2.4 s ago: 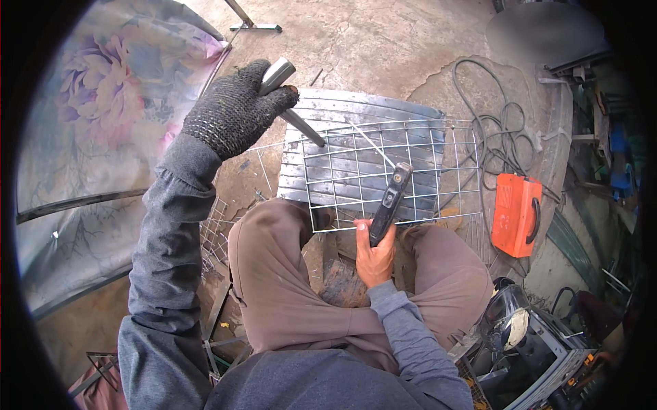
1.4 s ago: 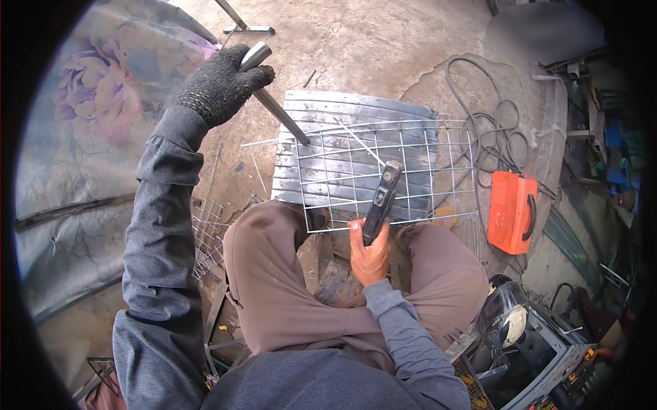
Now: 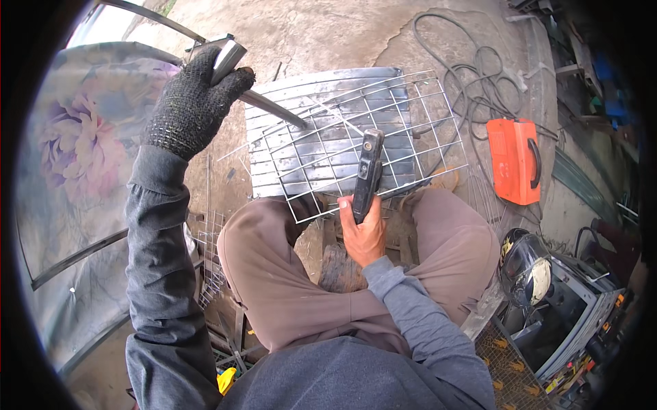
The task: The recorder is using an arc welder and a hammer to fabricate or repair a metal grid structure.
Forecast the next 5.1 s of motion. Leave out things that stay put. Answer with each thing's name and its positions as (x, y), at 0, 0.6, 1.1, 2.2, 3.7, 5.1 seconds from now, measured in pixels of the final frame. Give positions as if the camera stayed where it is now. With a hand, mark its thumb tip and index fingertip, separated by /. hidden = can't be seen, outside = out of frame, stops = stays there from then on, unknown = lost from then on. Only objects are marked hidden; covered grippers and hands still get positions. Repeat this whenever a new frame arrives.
steel hammer with metal handle: (259, 101) (268, 100) (269, 105) (299, 109) (239, 173) (258, 125)
black welding electrode holder: (368, 174) (368, 175) (377, 173) (408, 174) (342, 176) (369, 178)
left hand: (249, 75)/(237, 66) (259, 81)/(247, 57) (259, 82)/(246, 63) (275, 109)/(253, 99) (202, 184)/(200, 194) (248, 131)/(227, 123)
right hand: (343, 204)/(355, 200) (344, 203)/(357, 198) (350, 200)/(362, 196) (369, 197)/(378, 191) (320, 207)/(330, 194) (339, 205)/(349, 199)

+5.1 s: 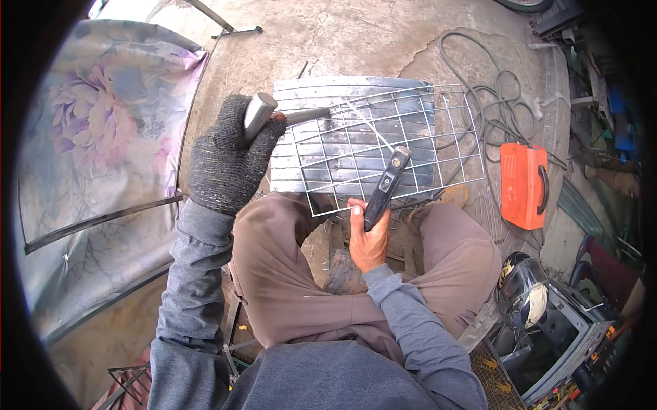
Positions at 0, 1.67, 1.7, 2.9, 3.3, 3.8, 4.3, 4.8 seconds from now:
steel hammer with metal handle: (291, 118) (299, 107) (298, 106) (298, 92) stops
left hand: (280, 122)/(258, 111) (289, 98)/(266, 83) (290, 96)/(266, 81) (287, 67)/(268, 62) (284, 61)/(272, 49) (296, 54)/(272, 50) (296, 56)/(273, 47) (297, 53)/(275, 42)

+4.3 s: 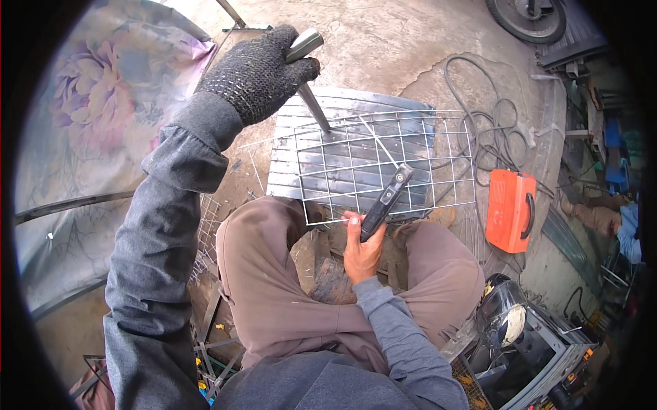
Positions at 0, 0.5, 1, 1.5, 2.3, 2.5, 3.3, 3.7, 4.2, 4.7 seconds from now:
steel hammer with metal handle: (308, 96) (310, 96) (320, 102) (320, 101) (322, 102) (316, 102) (316, 101) (332, 105) (326, 105) (323, 106)
black welding electrode holder: (387, 201) (387, 202) (387, 202) (388, 202) (427, 199) (449, 188) (437, 202) (421, 193) (406, 188) (407, 188)
left hand: (315, 66)/(293, 52) (316, 63)/(295, 48) (328, 70)/(303, 59) (327, 70)/(301, 57) (325, 67)/(306, 49) (320, 70)/(304, 51) (322, 67)/(297, 50) (337, 66)/(308, 53) (332, 64)/(302, 50) (329, 63)/(300, 50)
right hand: (353, 219)/(360, 218) (353, 221)/(360, 218) (354, 220)/(361, 218) (355, 220)/(361, 217) (394, 222)/(407, 210) (424, 218)/(432, 203) (415, 223)/(427, 214) (403, 217)/(417, 208) (396, 213)/(410, 204) (395, 213)/(410, 204)

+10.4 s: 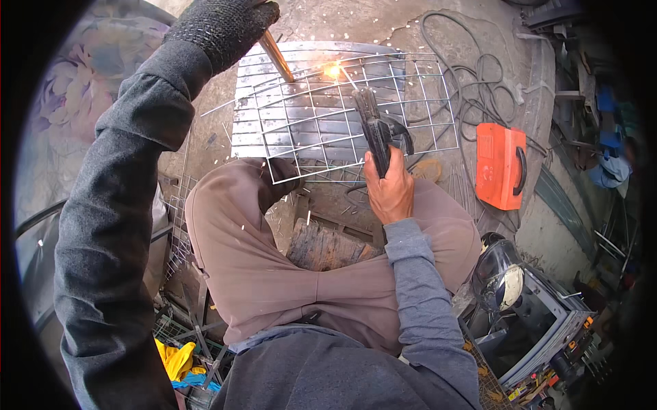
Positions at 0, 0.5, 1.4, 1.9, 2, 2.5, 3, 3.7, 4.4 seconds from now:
black welding electrode holder: (374, 131) (366, 131) (365, 133) (371, 131) (373, 130) (371, 129) (340, 136) (344, 136) (357, 134)
left hand: (258, 10)/(229, 7) (258, 22)/(244, 13) (263, 11)/(233, 4) (259, 14)/(230, 7) (262, 11)/(231, 6) (264, 10)/(234, 5) (263, 11)/(234, 7) (267, 11)/(241, 6) (268, 16)/(247, 12)
right hand: (362, 158)/(378, 148) (362, 158)/(378, 149) (362, 159)/(377, 149) (361, 158)/(376, 148) (365, 158)/(380, 148) (363, 157)/(379, 148) (342, 163)/(357, 151) (343, 164)/(359, 151) (351, 161)/(366, 151)

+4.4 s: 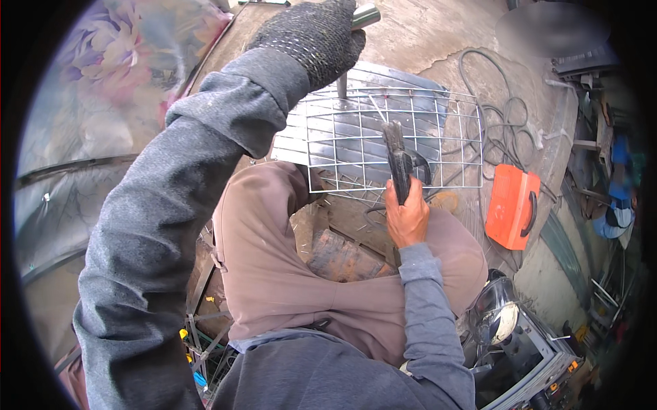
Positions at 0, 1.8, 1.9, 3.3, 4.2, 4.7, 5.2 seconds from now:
steel hammer with metal handle: (342, 78) (329, 82) (329, 82) (324, 77) (325, 70) (330, 71) (331, 73)
black welding electrode holder: (398, 161) (389, 172) (392, 172) (404, 169) stops
left hand: (352, 36)/(331, 26) (330, 63)/(307, 48) (329, 62)/(306, 47) (311, 52)/(308, 42) (326, 38)/(299, 24) (333, 39)/(306, 22) (334, 39)/(306, 24)
right hand: (388, 185)/(403, 178) (370, 195)/(381, 184) (371, 194)/(382, 184) (380, 189)/(388, 189) stops

